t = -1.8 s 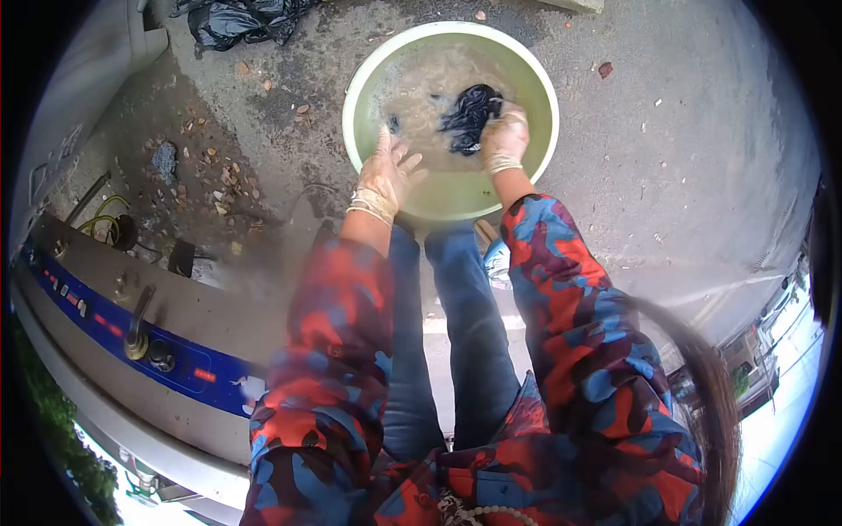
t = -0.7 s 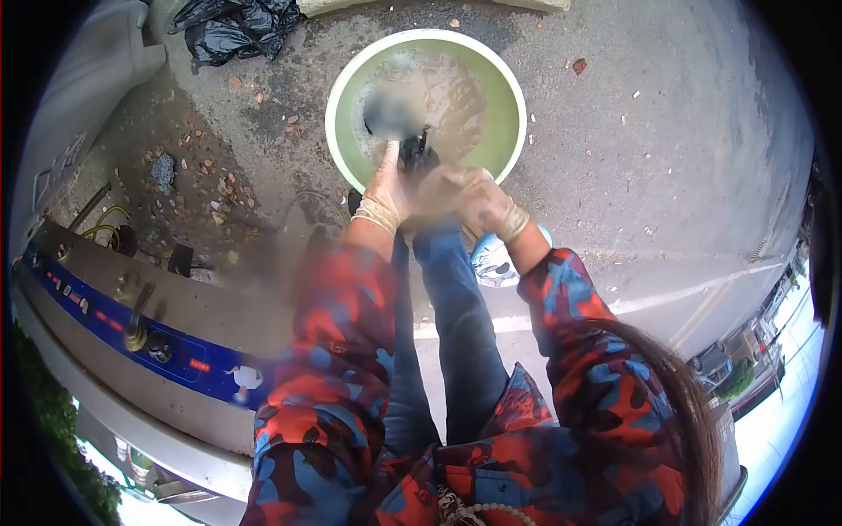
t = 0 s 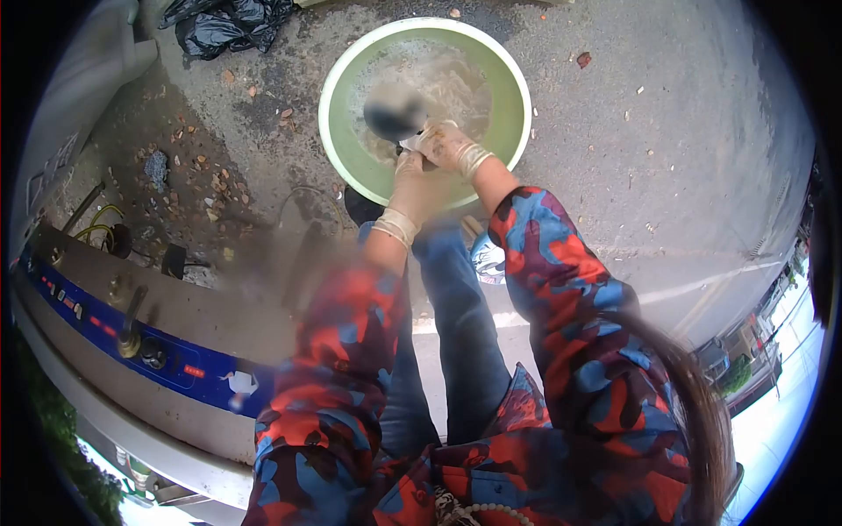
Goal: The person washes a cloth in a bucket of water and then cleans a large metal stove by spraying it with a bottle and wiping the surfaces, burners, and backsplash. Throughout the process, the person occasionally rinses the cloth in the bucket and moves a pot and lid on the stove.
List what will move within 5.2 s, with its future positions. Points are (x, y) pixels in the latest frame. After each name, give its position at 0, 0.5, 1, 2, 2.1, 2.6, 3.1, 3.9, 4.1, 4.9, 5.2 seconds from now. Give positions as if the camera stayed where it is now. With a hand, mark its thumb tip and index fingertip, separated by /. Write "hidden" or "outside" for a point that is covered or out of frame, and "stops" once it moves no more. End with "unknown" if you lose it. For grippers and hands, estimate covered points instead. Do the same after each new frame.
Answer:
black cloth: (401, 128) (406, 133) (453, 220) (568, 392) (575, 418) (538, 196) outside hidden hidden hidden hidden
left hand: (450, 170)/(433, 142) (416, 153)/(422, 158) (441, 153)/(455, 155) (493, 423)/(601, 338) (531, 469)/(610, 376) (568, 336)/(546, 290) unknown
right hand: (402, 145)/(420, 129) (424, 149)/(419, 137) (510, 333)/(471, 323) (682, 336)/(571, 224) (654, 351)/(576, 282) (512, 166)/(514, 148) unknown

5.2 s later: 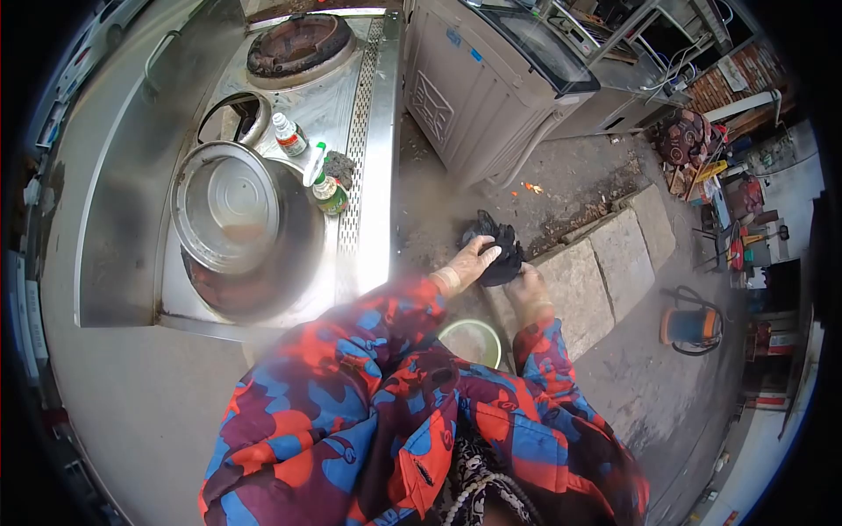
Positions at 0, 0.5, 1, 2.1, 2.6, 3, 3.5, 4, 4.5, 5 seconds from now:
black cloth: (499, 263) (431, 180) (385, 138) (380, 106) (376, 37) (377, 75) (382, 21) (384, 16) (334, 15) (359, 11)
left hand: (498, 253)/(492, 240) (407, 176)/(399, 161) (376, 177)/(382, 179) (351, 154)/(356, 159) (361, 145)/(363, 148) (350, 135)/(353, 139) (361, 107)/(359, 109) (354, 85)/(355, 90) stops
right hand: (514, 261)/(504, 253) (472, 181)/(458, 169) (375, 146)/(383, 122) (376, 113)/(367, 113) (383, 45)/(379, 35) (384, 86)/(370, 85) (384, 17)/(382, 12) (389, 12)/(386, 8) (313, 17)/(312, 18) (368, 10)/(360, 6)

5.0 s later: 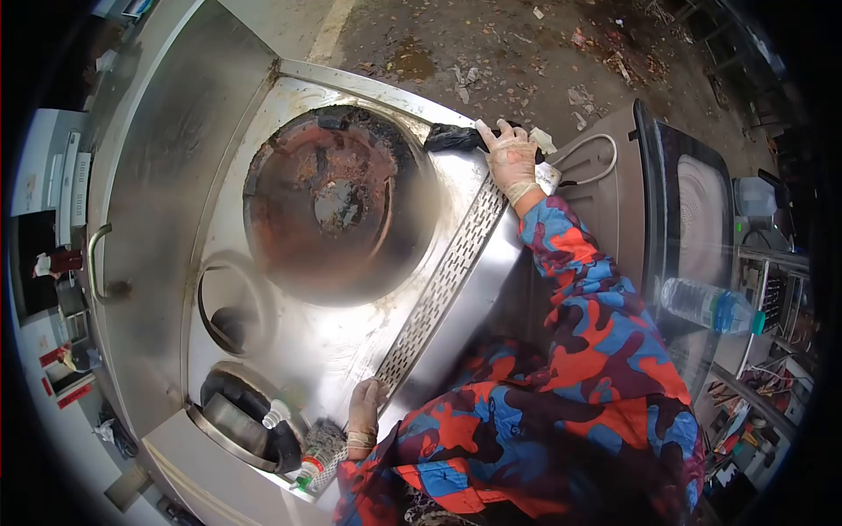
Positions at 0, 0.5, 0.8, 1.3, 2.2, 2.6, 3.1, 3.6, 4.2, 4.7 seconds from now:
black cloth: (474, 139) (381, 76) (418, 90) (417, 114) (440, 109) (480, 172) (417, 140) (441, 168) (451, 162) (473, 139)
left hand: (373, 383)/(377, 381) (369, 382)/(372, 380) (357, 379)/(361, 378) (367, 389)/(370, 386) (339, 420)/(343, 415) (359, 405)/(363, 400) (362, 409)/(364, 405) (356, 408)/(359, 403) (356, 410)/(358, 406) (352, 402)/(354, 398)
right hand: (494, 145)/(481, 123) (341, 86)/(340, 79) (388, 100)/(385, 93) (380, 93)/(376, 90) (418, 113)/(417, 104) (451, 203)/(444, 196) (407, 126)/(413, 113) (430, 136)/(433, 104) (454, 147)/(446, 117) (497, 161)/(491, 136)

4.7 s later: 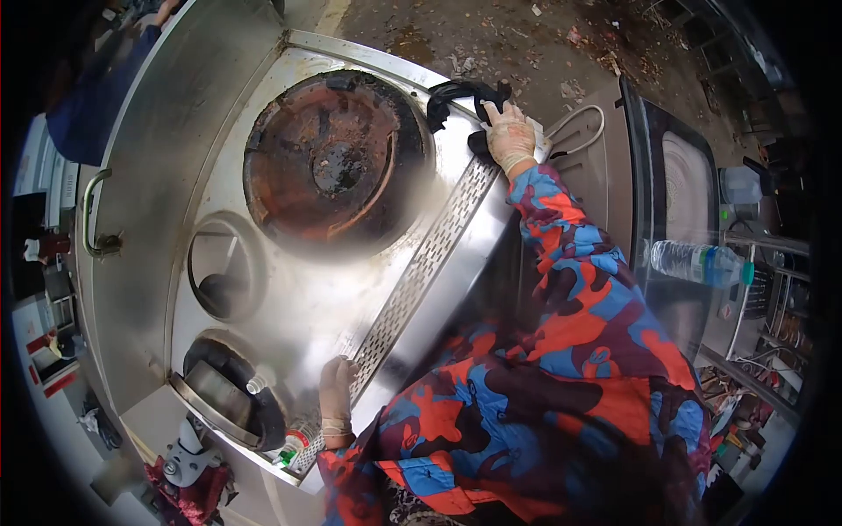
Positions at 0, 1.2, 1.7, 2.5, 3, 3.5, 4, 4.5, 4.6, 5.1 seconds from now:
black cloth: (471, 105) (513, 129) (472, 126) (399, 256) (419, 243) (280, 290) (313, 319) (272, 323) (257, 324) (299, 322)
white bottle with green label: (266, 377) (266, 377) (266, 377) (266, 377) (266, 377) (266, 377) (267, 375) (273, 404) (283, 423) (272, 518)
left hand: (342, 363)/(344, 359) (350, 367)/(351, 363) (353, 382)/(348, 374) (347, 400)/(345, 394) (359, 409)/(354, 402) (347, 429)/(338, 423) (263, 377)/(249, 379) (272, 420)/(261, 420) (287, 445)/(272, 444) outside
right hand: (493, 126)/(488, 104) (528, 133)/(539, 114) (434, 139)/(431, 115) (408, 280)/(395, 278) (404, 270)/(400, 263) (275, 286)/(273, 272) (327, 339)/(312, 317) (254, 338)/(244, 330) (236, 345)/(224, 336) (308, 361)/(283, 351)

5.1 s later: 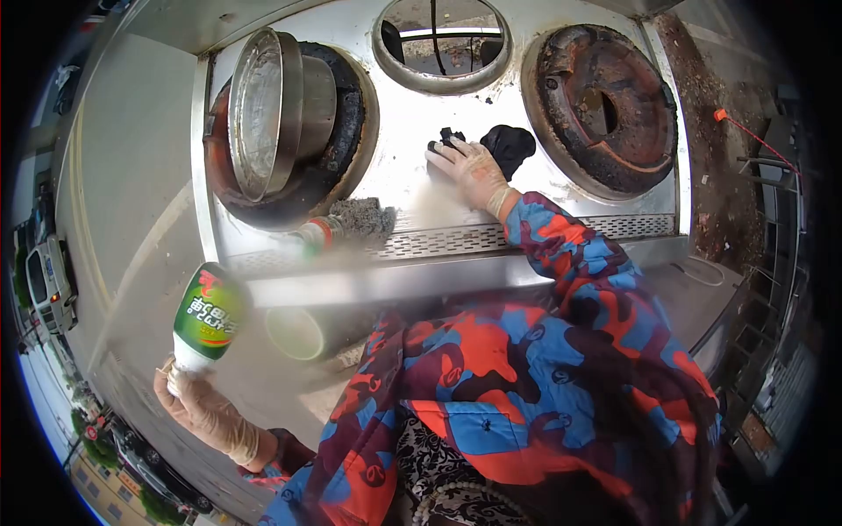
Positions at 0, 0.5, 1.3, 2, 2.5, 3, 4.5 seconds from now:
black cloth: (489, 151) (433, 174) (434, 197) (483, 206) (394, 197) (431, 205) (419, 210)
white bottle with green label: (207, 320) (237, 249) stops
spray bottle with white and green trigger: (317, 234) (317, 234) (317, 234) (317, 234) (317, 234) (317, 234) (294, 248)
gray steel wool scourer: (362, 221) (362, 221) (362, 221) (361, 210) (331, 312) (297, 343) hidden
left hand: (179, 373)/(170, 361) (221, 257)/(213, 256) (223, 260)/(206, 266) (381, 241)/(389, 222) (314, 343)/(303, 329) (292, 361)/(280, 354) (304, 247)/(283, 240)
right hand: (441, 185)/(432, 150) (385, 188)/(373, 160) (392, 211)/(379, 187) (457, 231)/(439, 206) (349, 225)/(336, 210) (413, 235)/(389, 227) (397, 249)/(383, 248)

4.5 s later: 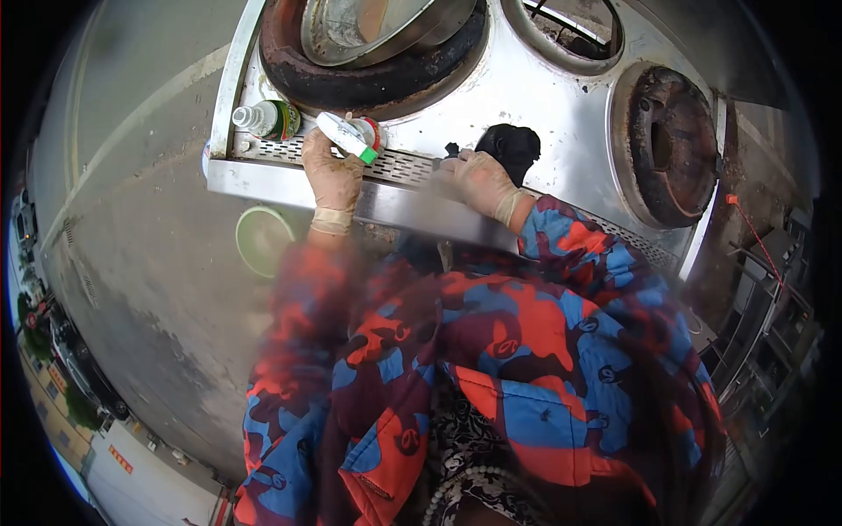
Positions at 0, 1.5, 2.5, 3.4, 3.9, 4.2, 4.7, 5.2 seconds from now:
black cloth: (497, 154) (414, 133) (593, 128) (619, 47) (615, 59) (611, 65) (596, 95) (620, 57)
spray bottle with white and green trigger: (355, 137) (293, 162) (312, 168) stops
left hand: (367, 140)/(344, 123) (298, 162)/(278, 153) (329, 199)/(309, 186) (427, 190)/(419, 179) (418, 193)/(411, 182) (414, 201)/(406, 189) (431, 175)/(424, 165) (436, 174)/(428, 164)
right hand: (459, 184)/(441, 177) (357, 141)/(344, 129) (567, 107)/(580, 90) (641, 39)/(645, 47) (617, 41)/(632, 33) (618, 56)/(621, 55) (586, 91)/(598, 88) (615, 53)/(614, 52)

